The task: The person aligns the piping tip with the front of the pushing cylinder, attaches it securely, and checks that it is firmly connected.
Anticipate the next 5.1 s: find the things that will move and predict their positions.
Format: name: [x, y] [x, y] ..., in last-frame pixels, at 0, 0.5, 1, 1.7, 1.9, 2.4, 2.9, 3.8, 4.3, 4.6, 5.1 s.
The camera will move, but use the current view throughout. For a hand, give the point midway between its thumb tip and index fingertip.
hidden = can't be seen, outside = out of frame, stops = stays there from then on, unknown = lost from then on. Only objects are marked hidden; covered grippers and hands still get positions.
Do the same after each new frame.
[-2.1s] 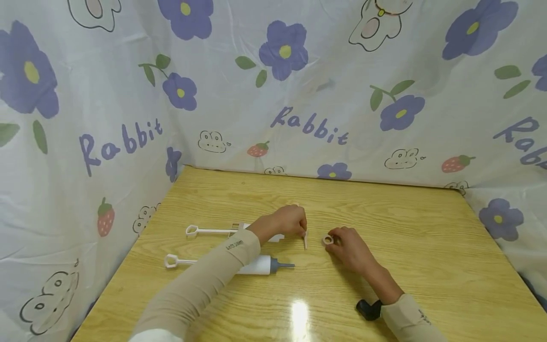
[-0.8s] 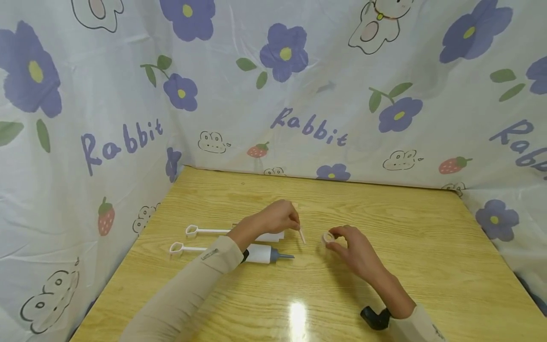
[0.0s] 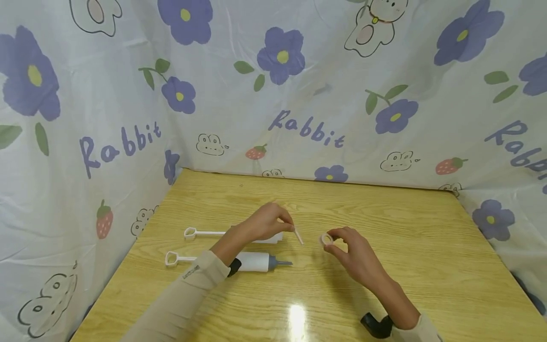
thin pink piping tip: [298, 237] [295, 238] [292, 242] [286, 244] [285, 244] [285, 242] [291, 242] [294, 241] [296, 242] [310, 246] [312, 249]
pink screw-on collar ring: [326, 239] [324, 240] [324, 243] [323, 245] [321, 245] [317, 245] [313, 246] [306, 244] stops
left hand: [287, 228] [283, 231] [279, 235] [273, 237] [272, 239] [271, 239] [274, 238] [279, 239] [283, 242] [288, 244] [291, 246]
right hand: [317, 238] [314, 239] [314, 241] [313, 244] [312, 245] [309, 246] [304, 246] [296, 245] stops

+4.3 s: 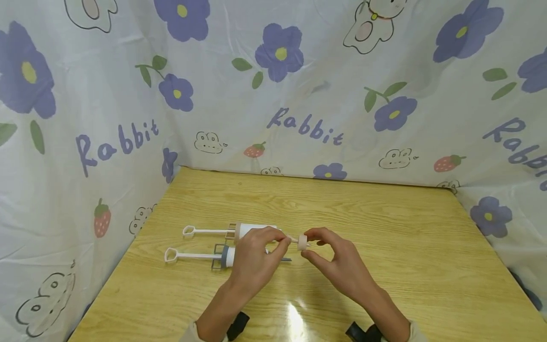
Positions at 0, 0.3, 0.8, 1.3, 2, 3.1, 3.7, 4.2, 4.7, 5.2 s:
thin pink piping tip: [295, 240] [308, 244] [310, 247] [312, 248] [312, 248] [321, 246] [321, 247] [320, 247] [317, 247] [316, 247]
left hand: [282, 240] [287, 242] [290, 244] [292, 246] [292, 248] [265, 227] [248, 218] [241, 217] [232, 217] [232, 224]

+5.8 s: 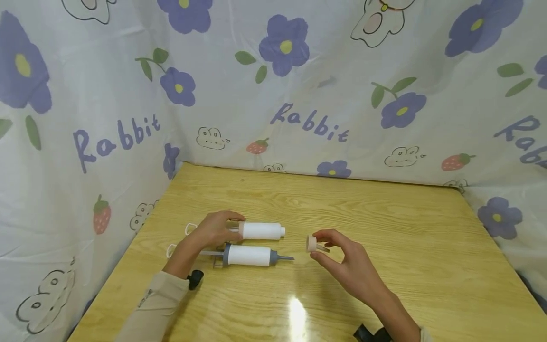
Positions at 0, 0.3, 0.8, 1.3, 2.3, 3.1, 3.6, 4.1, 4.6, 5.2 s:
pink screw-on collar ring: [311, 243] [312, 243] [314, 242] [318, 241] [322, 240] [320, 242] [318, 242] [317, 242] stops
white and pink piping syringe: [261, 231] [261, 228] [265, 221] [272, 224] [272, 232] [276, 238] [279, 241] [283, 241] stops
left hand: [238, 226] [239, 224] [240, 218] [245, 222] [243, 231] [246, 236] [250, 238] [253, 239] stops
right hand: [302, 244] [303, 243] [305, 242] [308, 241] [313, 240] [312, 241] [309, 241] stops

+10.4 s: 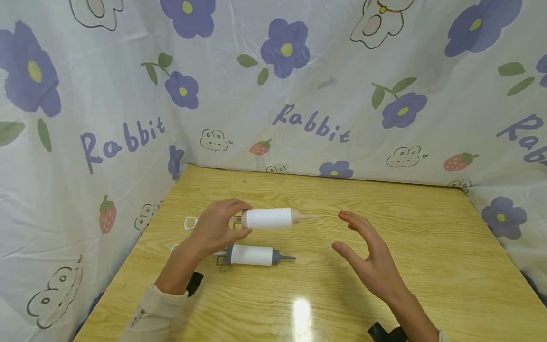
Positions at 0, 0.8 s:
thin pink piping tip: [309, 217] [289, 214]
pink screw-on collar ring: [296, 217] [279, 215]
white and pink piping syringe: [268, 219] [255, 217]
left hand: [245, 219] [234, 217]
right hand: [328, 227] [298, 223]

